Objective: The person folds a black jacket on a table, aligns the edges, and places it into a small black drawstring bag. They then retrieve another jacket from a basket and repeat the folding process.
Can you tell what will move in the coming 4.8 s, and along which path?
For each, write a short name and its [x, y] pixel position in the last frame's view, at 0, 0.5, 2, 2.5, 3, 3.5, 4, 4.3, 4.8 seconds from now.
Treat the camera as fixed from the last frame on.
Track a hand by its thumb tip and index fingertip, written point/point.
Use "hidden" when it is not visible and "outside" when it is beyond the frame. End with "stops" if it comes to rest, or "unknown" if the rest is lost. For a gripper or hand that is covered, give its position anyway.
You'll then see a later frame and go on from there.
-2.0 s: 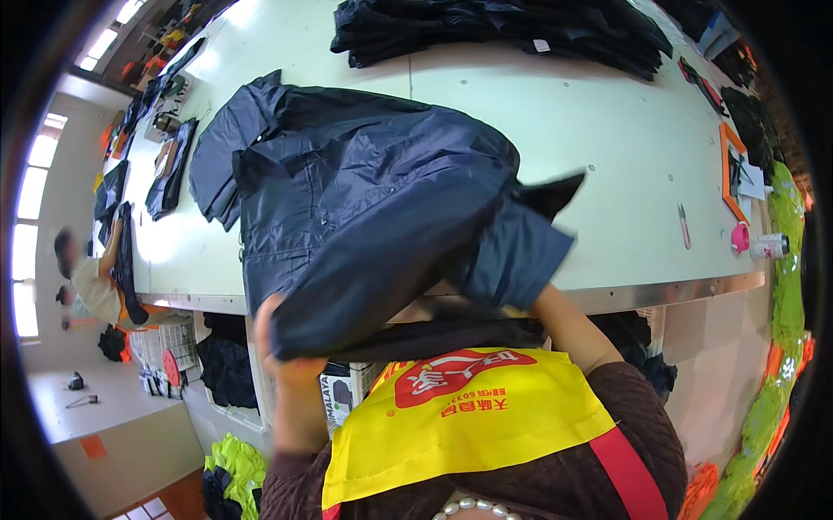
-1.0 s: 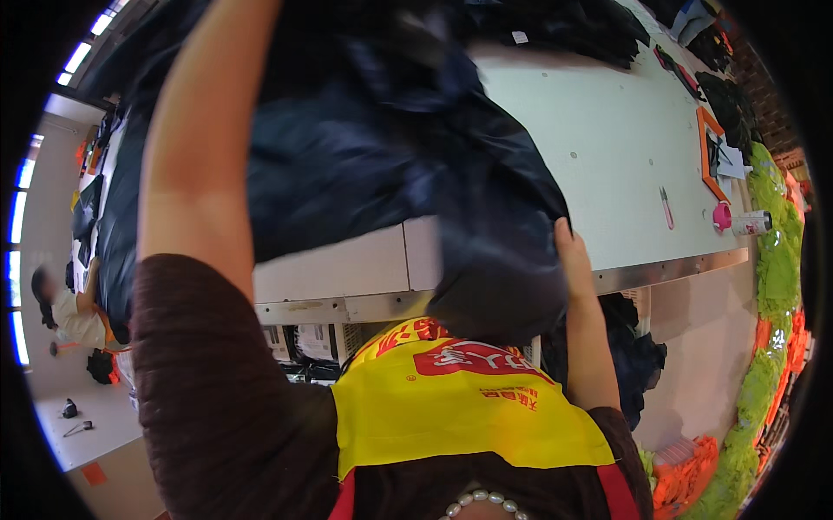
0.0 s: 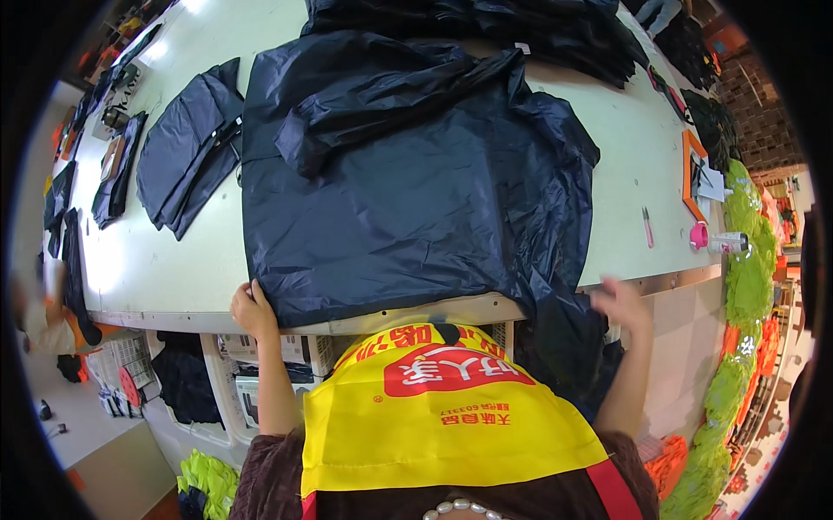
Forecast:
black hooded jacket: [410, 188] [428, 191] [414, 196] [394, 198] [396, 201] [393, 191] [383, 184] [390, 198] [386, 214]
left hand: [255, 283]/[247, 284] [247, 279]/[239, 280] [504, 294]/[515, 279] [268, 271]/[259, 260] [266, 287]/[263, 285] [250, 259]/[250, 254] [318, 300]/[306, 271] [297, 335]/[286, 298] [294, 335]/[282, 303]
right hand: [591, 296]/[602, 277] [550, 148]/[565, 135] [487, 297]/[503, 279] [504, 301]/[498, 270] [493, 313]/[486, 279] [558, 226]/[569, 230] [488, 299]/[486, 259] [521, 306]/[513, 273] [536, 292]/[518, 279]

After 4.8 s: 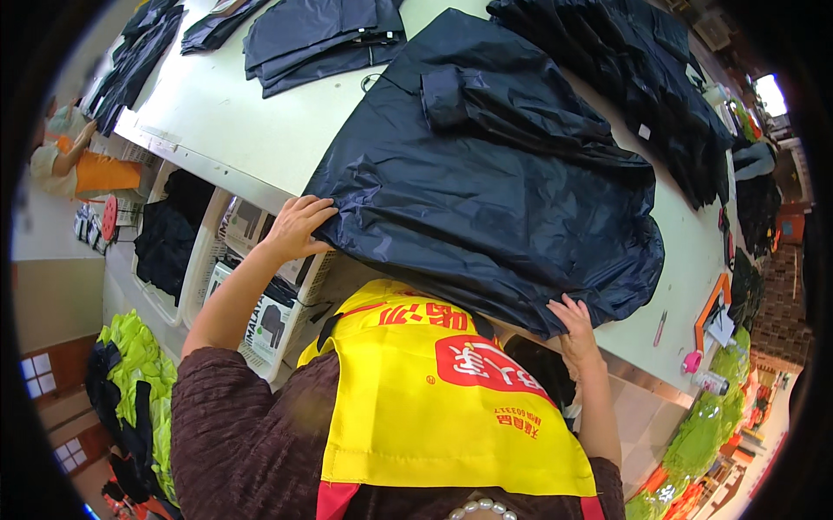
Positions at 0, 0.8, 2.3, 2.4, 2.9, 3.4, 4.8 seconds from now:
black hooded jacket: [482, 188] [510, 203] [516, 180] [506, 185] [524, 173] [509, 198] [520, 179]
left hand: [327, 245]/[335, 209] [380, 159]/[375, 144] [463, 29]/[440, 23] [448, 44]/[421, 48] [436, 33]/[425, 39] [487, 72]/[467, 65] [447, 55]/[431, 61]
right hand: [558, 326]/[551, 307] [565, 283]/[591, 268] [653, 157]/[653, 159] [608, 169]/[646, 154] [650, 168]/[655, 178] [652, 208]/[654, 216] [609, 150]/[621, 150]

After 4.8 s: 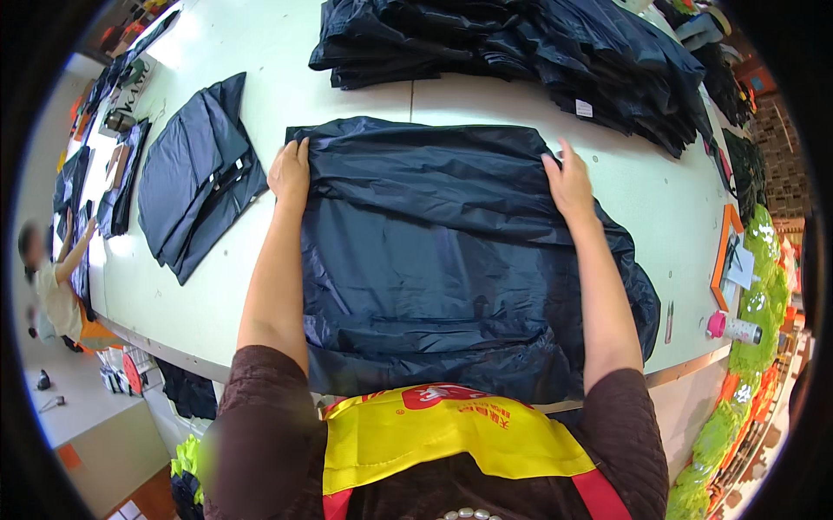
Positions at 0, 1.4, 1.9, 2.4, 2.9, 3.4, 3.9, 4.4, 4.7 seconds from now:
black hooded jacket: [449, 253] [456, 328] [447, 298] [440, 299] [489, 308] [475, 308] [476, 304] [539, 352] [556, 360]
folded black trousers: hidden hidden hidden hidden outside outside outside [442, 310] [455, 314]
left hand: [308, 142]/[299, 154] [261, 316]/[263, 309] [283, 323]/[268, 300] [295, 327]/[289, 317] [396, 297]/[393, 289] [412, 306]/[404, 295] [412, 302]/[404, 292] [471, 398]/[457, 358] [463, 418]/[473, 387]
right hand: [546, 158]/[562, 144] [441, 382]/[448, 353] [465, 311]/[458, 306] [377, 359]/[368, 321] [363, 369]/[349, 348] outside outside [531, 332]/[511, 328] [551, 336]/[532, 332]

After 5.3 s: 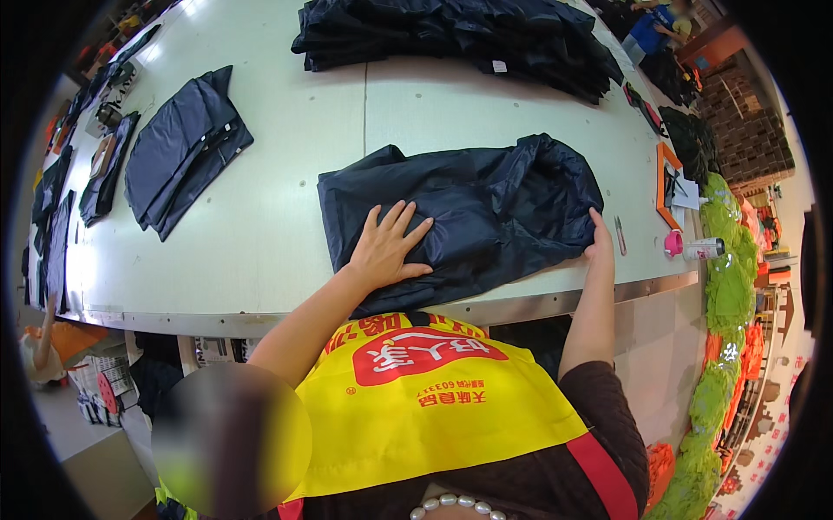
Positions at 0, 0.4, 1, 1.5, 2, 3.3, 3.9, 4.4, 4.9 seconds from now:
black hooded jacket: [501, 227] [415, 213] [389, 230] [363, 206] [380, 222] [415, 214] [424, 230] [410, 219] [526, 217]
left hand: [433, 268]/[432, 218] [421, 256]/[420, 221] [308, 216]/[289, 184] [348, 265]/[331, 250] [340, 310]/[352, 286] [404, 270]/[430, 250] [396, 291]/[416, 260] [419, 268]/[420, 249] [203, 140]/[203, 136]
right hand: [593, 208]/[598, 207] [397, 261]/[376, 225] [367, 309]/[354, 266] [426, 288]/[396, 217] [447, 297]/[433, 282] [429, 176]/[446, 133] [424, 205]/[443, 194] [431, 267]/[436, 228] [521, 226]/[539, 195]

